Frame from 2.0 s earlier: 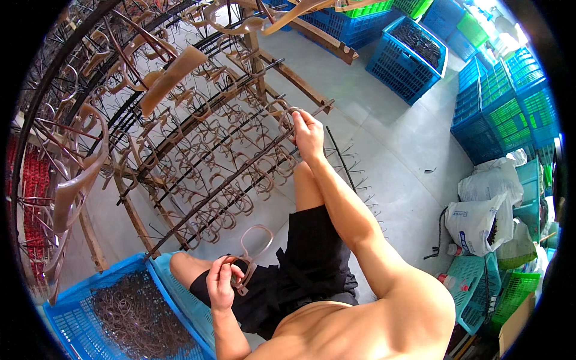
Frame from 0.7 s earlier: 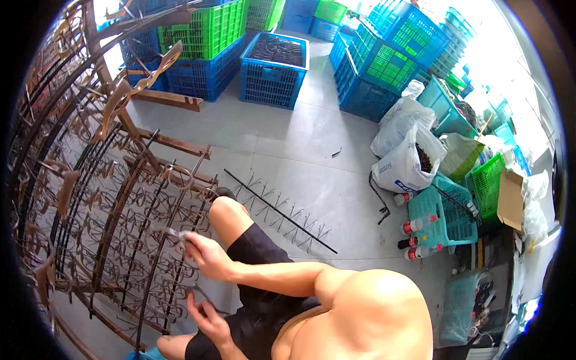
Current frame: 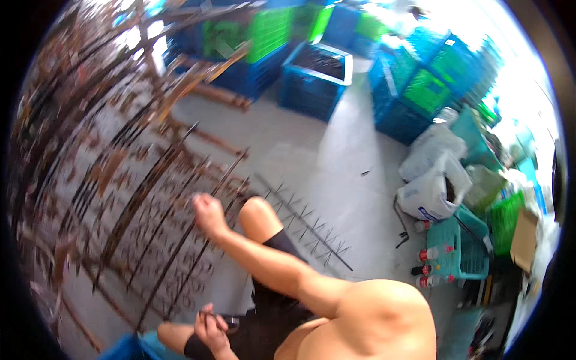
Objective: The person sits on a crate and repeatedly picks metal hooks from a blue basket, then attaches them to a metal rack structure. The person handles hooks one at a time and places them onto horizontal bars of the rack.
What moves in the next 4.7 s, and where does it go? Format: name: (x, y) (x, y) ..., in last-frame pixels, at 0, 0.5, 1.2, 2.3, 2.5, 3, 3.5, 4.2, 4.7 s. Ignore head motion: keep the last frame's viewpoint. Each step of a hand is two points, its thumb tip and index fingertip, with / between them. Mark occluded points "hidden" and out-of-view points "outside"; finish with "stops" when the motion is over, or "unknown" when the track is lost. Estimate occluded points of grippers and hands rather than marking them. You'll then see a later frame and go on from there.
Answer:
brown eyeglass frame: (225, 322) (211, 316) (214, 313) (219, 308) (219, 307) (222, 308) (212, 308) (210, 298) (193, 217)
left hand: (209, 314)/(212, 309) (207, 317)/(208, 312) (211, 315)/(211, 309) (216, 311)/(216, 305) (217, 311)/(217, 305) (218, 312)/(218, 306) (211, 313)/(209, 307) (207, 304)/(204, 299) (156, 319)/(149, 306)
right hand: (194, 198)/(194, 205) (200, 196)/(197, 199) (203, 182)/(199, 188) (203, 188)/(200, 193) (203, 190)/(198, 192) (198, 194)/(197, 197) (202, 188)/(201, 191) (206, 193)/(208, 196) (192, 223)/(187, 225)

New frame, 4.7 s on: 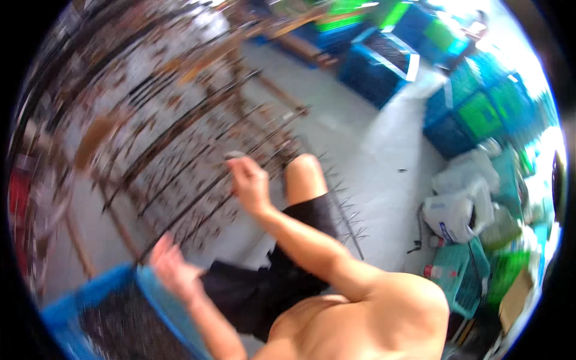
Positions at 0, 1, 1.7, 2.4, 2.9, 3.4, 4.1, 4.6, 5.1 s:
brown eyeglass frame: (236, 158) (220, 156) (214, 159) (220, 163) stops
brown eyeglass frame: hidden hidden hidden (158, 302) (208, 167) (194, 180) (192, 179) stops
brown eyeglass frame: hidden hidden hidden hidden hidden (143, 330) (147, 311) (140, 309) (144, 305)
left hand: (166, 257)/(161, 242) (165, 320)/(155, 321) (166, 331)/(162, 330) (139, 312)/(147, 303) (173, 350)/(166, 352) (156, 338)/(155, 343) (154, 326)/(155, 324) (153, 329)/(150, 326) (180, 331)/(169, 329)
right hand: (233, 164)/(228, 165) (229, 151)/(226, 158) (220, 155)/(221, 163) (176, 288)/(155, 265) (217, 167)/(217, 177) (201, 176)/(200, 185) (196, 175)/(194, 185) (191, 180)/(194, 186) (194, 190)/(201, 183)

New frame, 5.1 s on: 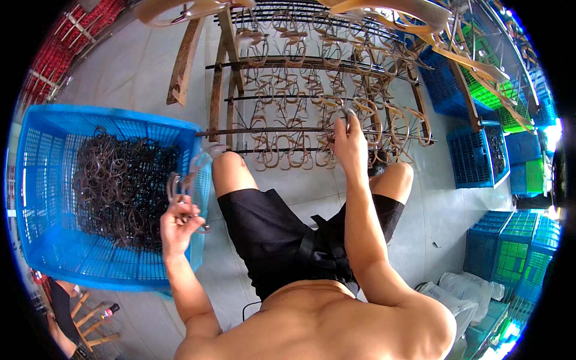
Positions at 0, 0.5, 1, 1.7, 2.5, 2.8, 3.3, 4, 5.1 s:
brown eyeglass frame: (196, 171) (281, 158) (302, 113) (284, 116) (288, 115) (291, 114) (293, 121) stops
brown eyeglass frame: (183, 191) (222, 165) (220, 176) (180, 202) (229, 174) (239, 176) (266, 142) (255, 114) (250, 119)
brown eyeglass frame: (180, 207) (245, 189) (217, 201) (156, 197) (190, 194) (200, 192) (222, 177) (223, 119) (219, 123)
left hand: (204, 222)/(193, 212) (271, 207)/(261, 202) (216, 189)/(208, 174) (167, 200)/(166, 195) (192, 185)/(195, 177) (203, 183)/(207, 176) (244, 175)/(243, 167) (240, 125)/(239, 127) (232, 124)/(237, 132)
right hand: (338, 122)/(342, 122) (285, 179)/(292, 151) (311, 113)/(305, 120) (291, 114)/(284, 119) (292, 111)/(289, 115) (294, 118)/(292, 120) (270, 147)/(274, 132) (263, 114)/(261, 119) (248, 124)/(253, 114)

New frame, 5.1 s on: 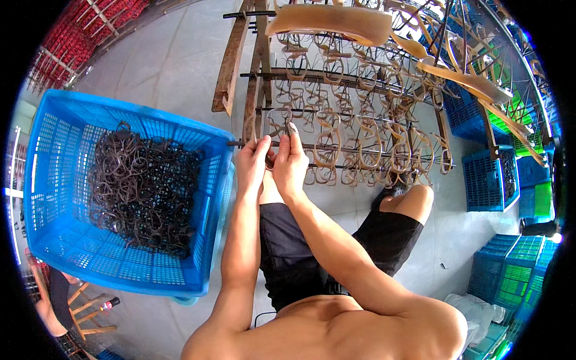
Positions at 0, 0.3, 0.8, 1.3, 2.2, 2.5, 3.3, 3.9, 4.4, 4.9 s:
black pronged rod filled with eyeglass frames: (349, 149) (349, 149) (349, 149) (349, 149) (399, 160) (393, 84) (372, 61) stops
black rod with bare wire prongs: hidden hidden hidden hidden (403, 244) (403, 244) (403, 244) (391, 243) (458, 291) (485, 299)
brown eyeglass frame: (422, 151) (422, 151) (422, 151) (453, 161) (502, 181) (503, 130) hidden hidden hidden hidden
brown eyeglass frame: (398, 148) (398, 148) (398, 148) (428, 156) (477, 174) (477, 116) hidden hidden hidden hidden
brown eyeglass frame: (369, 143) (369, 143) (369, 143) (393, 151) (436, 166) (434, 103) hidden hidden hidden hidden
brown eyeglass frame: (328, 139) (328, 139) (328, 139) (349, 144) (399, 161) (380, 81) hidden hidden hidden hidden
brown eyeglass frame: (284, 133) (286, 135) (285, 139) (294, 141) (326, 147) (267, 57) hidden hidden hidden hidden
brown eyeglass frame: (253, 135) (256, 135) (238, 153) hidden hidden hidden hidden hidden hidden hidden
left hand: (265, 137)/(270, 145) (275, 139)/(275, 146) (257, 157)/(253, 153) (199, 174)/(180, 166) (227, 148)/(223, 130) (229, 94)/(227, 81) (197, 48)/(189, 63) (309, 112)/(292, 116) (385, 203)/(385, 201) (446, 197)/(456, 210)
right hand: (282, 139)/(286, 129) (289, 139)/(288, 135) (287, 157)/(292, 157) (300, 201)/(304, 197) (491, 176)/(496, 167) (489, 140)/(492, 131) (417, 252)/(416, 254) (379, 282)/(375, 292) (435, 348)/(435, 359) unknown

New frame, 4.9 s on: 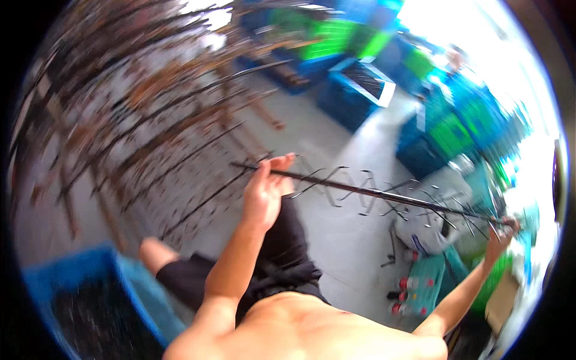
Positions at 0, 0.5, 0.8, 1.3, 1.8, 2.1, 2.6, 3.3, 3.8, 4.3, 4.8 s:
black rod with bare wire prongs: (383, 195) (216, 179) (204, 184) (188, 196) (196, 183) stops
bunch of brown eyeglass frames: hidden hidden hidden hidden hidden hidden (104, 326) (97, 323) (102, 336) (92, 332) (98, 335)
brown eyeglass frame: hidden hidden hidden hidden hidden hidden hidden hidden hidden (106, 298) (107, 282)
left hand: (255, 163)/(278, 162) (124, 223)/(131, 222) (126, 239)/(136, 238) (129, 323)/(121, 321) (125, 310)/(120, 310) (108, 310)/(102, 307) (89, 329)/(91, 329) (89, 336)/(86, 329) (86, 344)/(83, 337) (84, 336)/(82, 328) (83, 332)/(85, 323)
right hand: (494, 220)/(506, 217) (297, 141)/(309, 128) (265, 142)/(277, 126) (256, 147)/(267, 129) (249, 189)/(254, 172) (213, 242)/(209, 228) (164, 286)/(161, 279) (107, 294)/(93, 279) (108, 301)/(115, 303) (108, 284)/(112, 286) (106, 267)/(108, 268)

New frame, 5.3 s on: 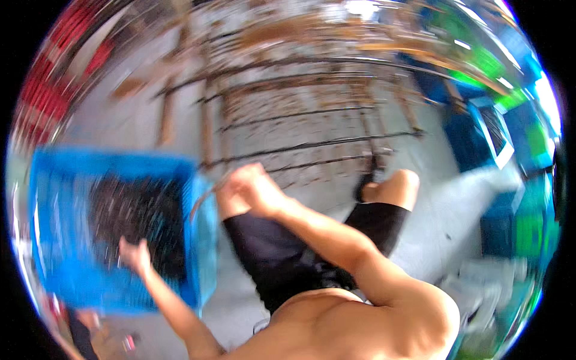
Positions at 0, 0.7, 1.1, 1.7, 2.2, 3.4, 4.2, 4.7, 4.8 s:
black rod with bare wire prongs: (311, 145) (311, 145) (311, 145) (322, 148) (319, 148) (320, 149) (322, 148) (313, 148) (313, 148)
brown eyeglass frame: (212, 193) (343, 183) (423, 141) (400, 132) (398, 131) (397, 134) (394, 137) (413, 129) (413, 129)
left hand: (144, 240)/(125, 237) (338, 206)/(331, 205) (192, 164)/(183, 165) (218, 164)/(222, 166) (220, 164)/(221, 165) (218, 167)/(220, 168) (218, 168)/(220, 167) (230, 158)/(231, 160) (231, 159)/(235, 160)
right hand: (233, 198)/(233, 190) (355, 191)/(351, 190) (437, 148)/(432, 146) (418, 126)/(414, 124) (417, 126)/(412, 124) (416, 131)/(413, 129) (414, 129)/(409, 128) (422, 136)/(423, 137) (418, 144)/(418, 144)

